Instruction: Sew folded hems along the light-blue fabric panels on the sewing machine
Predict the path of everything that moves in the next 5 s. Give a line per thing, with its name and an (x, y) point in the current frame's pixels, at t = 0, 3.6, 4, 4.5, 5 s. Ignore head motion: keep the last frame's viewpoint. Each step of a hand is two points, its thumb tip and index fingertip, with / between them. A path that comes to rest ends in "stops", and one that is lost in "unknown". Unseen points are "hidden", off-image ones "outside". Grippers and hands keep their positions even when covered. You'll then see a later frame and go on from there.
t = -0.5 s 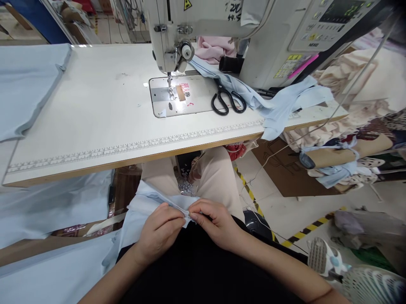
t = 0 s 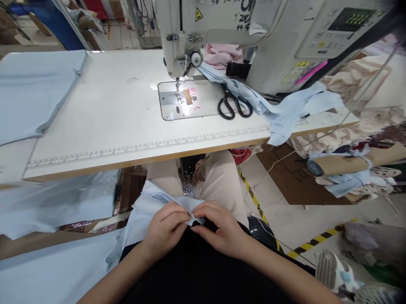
light-blue fabric panel: (146, 215) outside outside (65, 303) (58, 299)
left hand: (185, 216)/(193, 221) outside outside outside (61, 220)/(57, 217)
right hand: (193, 225)/(192, 222) (78, 294)/(83, 295) (110, 252)/(116, 245) (116, 250)/(122, 244) (116, 246)/(120, 239)

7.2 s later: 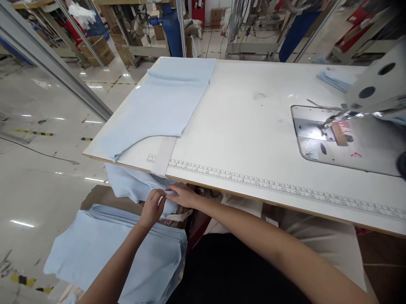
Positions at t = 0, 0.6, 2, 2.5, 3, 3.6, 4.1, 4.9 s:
light-blue fabric panel: (143, 186) (144, 184) hidden hidden hidden hidden (297, 190) (293, 182)
left hand: (165, 196)/(166, 198) (148, 193)/(158, 187) unknown
right hand: (168, 197)/(168, 192) (166, 204)/(167, 207) (129, 192)/(151, 189) outside unknown

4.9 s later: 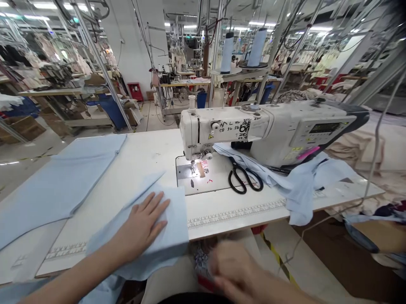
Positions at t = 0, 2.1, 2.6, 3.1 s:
light-blue fabric panel: (143, 236) (172, 188) stops
light-blue fabric strip: hidden hidden (230, 209) (194, 221)
left hand: (164, 216)/(168, 198) (219, 209)/(223, 207) (236, 210)/(232, 197) (187, 177)/(188, 177)
right hand: (205, 266)/(207, 273) (274, 180)/(269, 185) (234, 265)/(234, 231) unknown

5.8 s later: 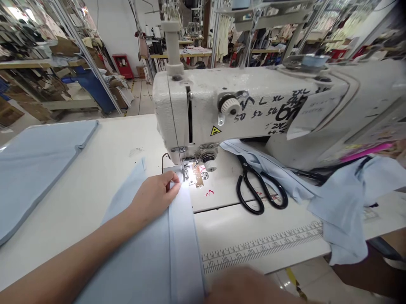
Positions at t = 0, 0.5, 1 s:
light-blue fabric panel: (136, 249) (131, 249) (123, 232)
left hand: (178, 184)/(176, 189) (169, 182)/(173, 175) (179, 219)/(186, 198)

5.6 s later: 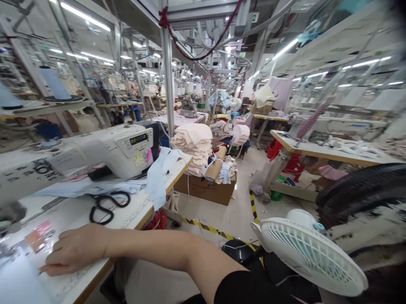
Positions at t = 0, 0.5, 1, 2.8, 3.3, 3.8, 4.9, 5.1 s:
light-blue fabric panel: (13, 285) (13, 285) outside outside outside outside outside outside
light-blue fabric strip: (32, 283) (32, 283) outside outside outside outside outside outside

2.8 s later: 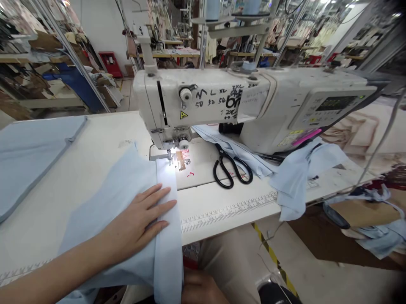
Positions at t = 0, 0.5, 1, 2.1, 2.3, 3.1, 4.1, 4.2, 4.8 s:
light-blue fabric panel: (121, 224) (119, 223) (122, 212) (123, 210) (122, 215) (122, 215) (120, 202) (121, 199) (119, 212)
light-blue fabric strip: (169, 232) (172, 227) (170, 218) (174, 221) stops
left hand: (165, 221)/(177, 203) (163, 222)/(175, 202) (164, 194)/(173, 179) outside outside outside (168, 201)/(173, 191) (169, 198)/(174, 187) (165, 202)/(175, 191)

